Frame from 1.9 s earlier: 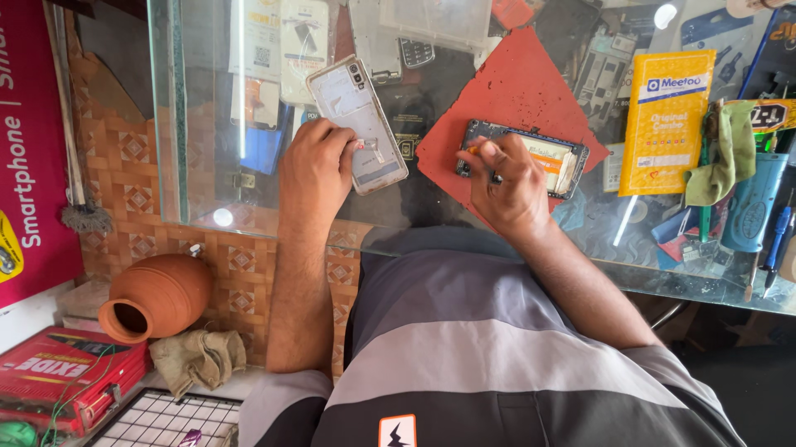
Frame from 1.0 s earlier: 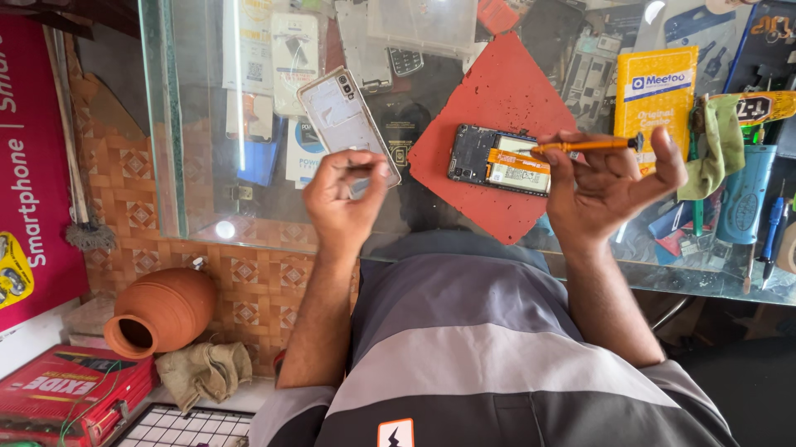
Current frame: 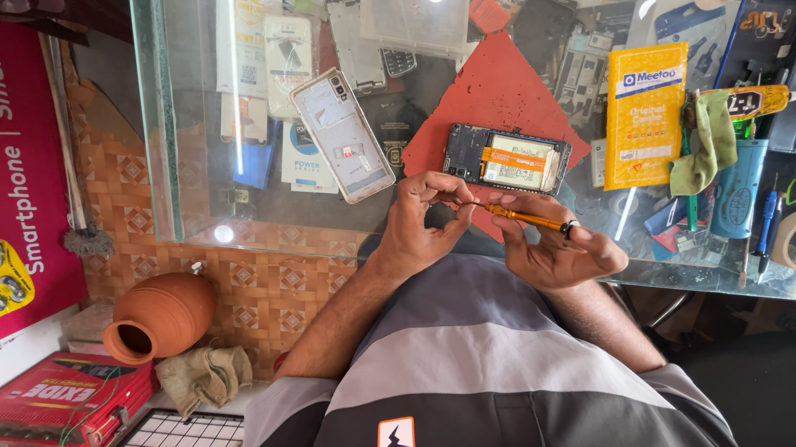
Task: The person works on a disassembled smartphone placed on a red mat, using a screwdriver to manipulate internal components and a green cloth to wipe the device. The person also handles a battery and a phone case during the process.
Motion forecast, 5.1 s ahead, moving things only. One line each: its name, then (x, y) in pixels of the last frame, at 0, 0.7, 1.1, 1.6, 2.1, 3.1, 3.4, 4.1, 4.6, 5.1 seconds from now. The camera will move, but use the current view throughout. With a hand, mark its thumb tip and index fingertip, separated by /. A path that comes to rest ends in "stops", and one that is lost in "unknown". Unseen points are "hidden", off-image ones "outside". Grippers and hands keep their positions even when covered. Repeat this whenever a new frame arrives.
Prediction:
orange precision screwdriver: (529, 219) (494, 178) (482, 123) (473, 126) (468, 117) (465, 121) (470, 125) (454, 132) (453, 126) (462, 115)
left hand: (472, 208)/(445, 181) (470, 173)/(451, 145) (443, 145)/(441, 102) (438, 150)/(434, 104) (465, 185)/(428, 110) (462, 185)/(432, 115) (462, 186)/(423, 110) (461, 185)/(430, 113) (360, 150)/(357, 138) (340, 148)/(342, 138)
right hand: (506, 214)/(565, 228) (490, 179)/(504, 182) (485, 131)/(506, 124) (475, 132)/(490, 125) (451, 125)/(484, 112) (449, 125)/(474, 109) (451, 125)/(476, 108) (455, 136)/(453, 116) (455, 132)/(458, 110) (450, 116)/(460, 88)

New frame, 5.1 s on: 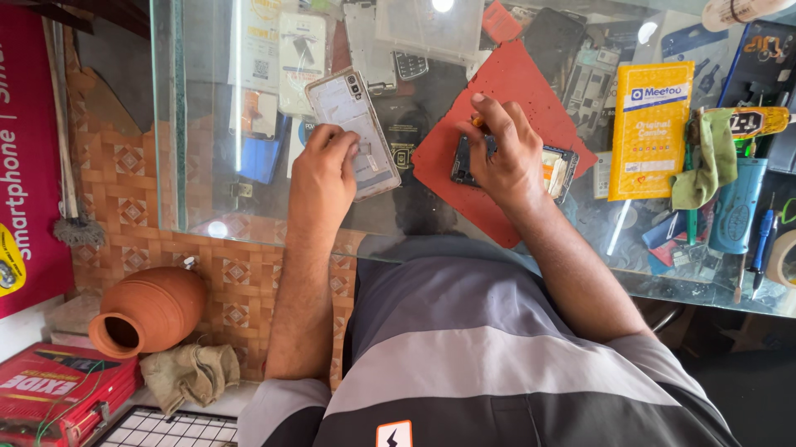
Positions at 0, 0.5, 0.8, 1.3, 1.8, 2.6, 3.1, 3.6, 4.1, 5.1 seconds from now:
orange precision screwdriver: (478, 120) (478, 120) (478, 122) (477, 129) (481, 129) (529, 129) (517, 207) (487, 192) (475, 175) (468, 174)
left hand: (353, 147)/(356, 137) (352, 153)/(353, 147) (351, 139)/(348, 136) (352, 148)/(352, 141) (366, 149)/(356, 151) (447, 195)/(420, 169) (468, 205)/(438, 179) (462, 197)/(436, 172) (440, 190)/(433, 163) (465, 184)/(452, 119)
right hand: (465, 122)/(479, 94) (473, 127)/(478, 99) (481, 127)/(477, 98) (475, 134)/(482, 116) (477, 129)/(494, 119) (501, 141)/(559, 118) (490, 209)/(550, 216) (476, 195)/(513, 199) (474, 180)/(493, 182) (454, 185)/(487, 170)

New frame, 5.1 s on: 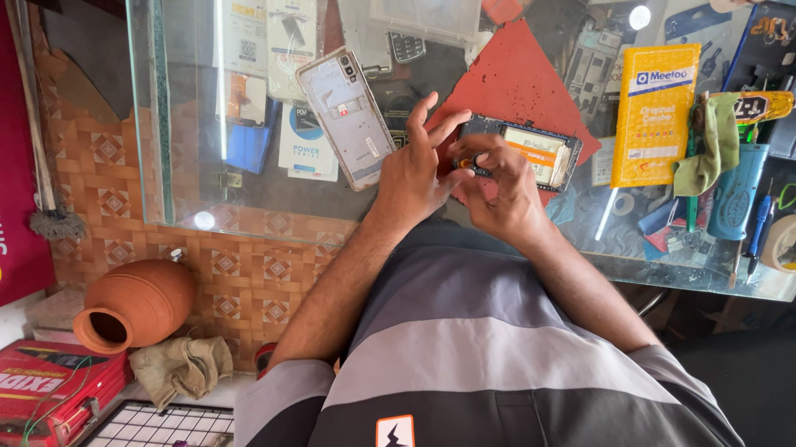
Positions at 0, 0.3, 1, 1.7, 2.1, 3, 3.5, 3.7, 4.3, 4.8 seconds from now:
orange precision screwdriver: (469, 163) (470, 159) (472, 163) (469, 166) (525, 160) (581, 223) (545, 250) (551, 248) (546, 217) (534, 129)
left hand: (464, 173)/(452, 104) (462, 170)/(449, 102) (459, 168)/(448, 101) (461, 170)/(452, 104) (408, 147)/(395, 118) (464, 184)/(453, 166) (493, 220)/(484, 197) (494, 219)/(482, 195) (497, 193)/(487, 177) (471, 156)/(484, 114)
right hand: (453, 175)/(490, 159) (455, 173)/(490, 159) (462, 172)/(487, 164) (458, 176)/(484, 175) (496, 169)/(556, 163) (551, 214)/(620, 228) (516, 237)/(568, 244) (524, 234)/(595, 266) (523, 205)/(574, 211) (526, 135)/(553, 133)

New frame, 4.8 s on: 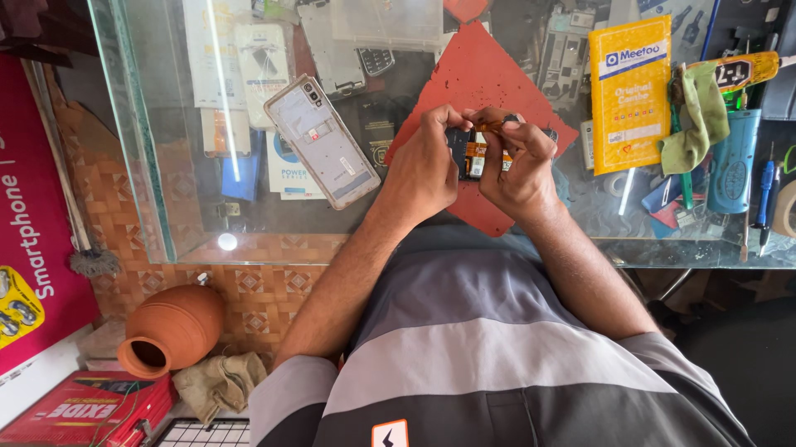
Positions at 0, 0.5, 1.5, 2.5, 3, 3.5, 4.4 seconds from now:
orange precision screwdriver: (493, 125) (478, 126) (482, 125) (482, 121) (479, 120) (526, 106) hidden
left hand: (444, 157)/(448, 115) (463, 165)/(441, 112) (458, 182)/(444, 143) (457, 182)/(443, 143) (455, 182)/(441, 143) (439, 178)/(425, 142) (282, 161)/(274, 156)
right hand: (490, 131)/(506, 128) (474, 138)/(498, 126) (460, 128)/(500, 113) (466, 121)/(496, 110) (467, 130)/(494, 116) (504, 113)/(544, 75) (472, 156)/(481, 135)

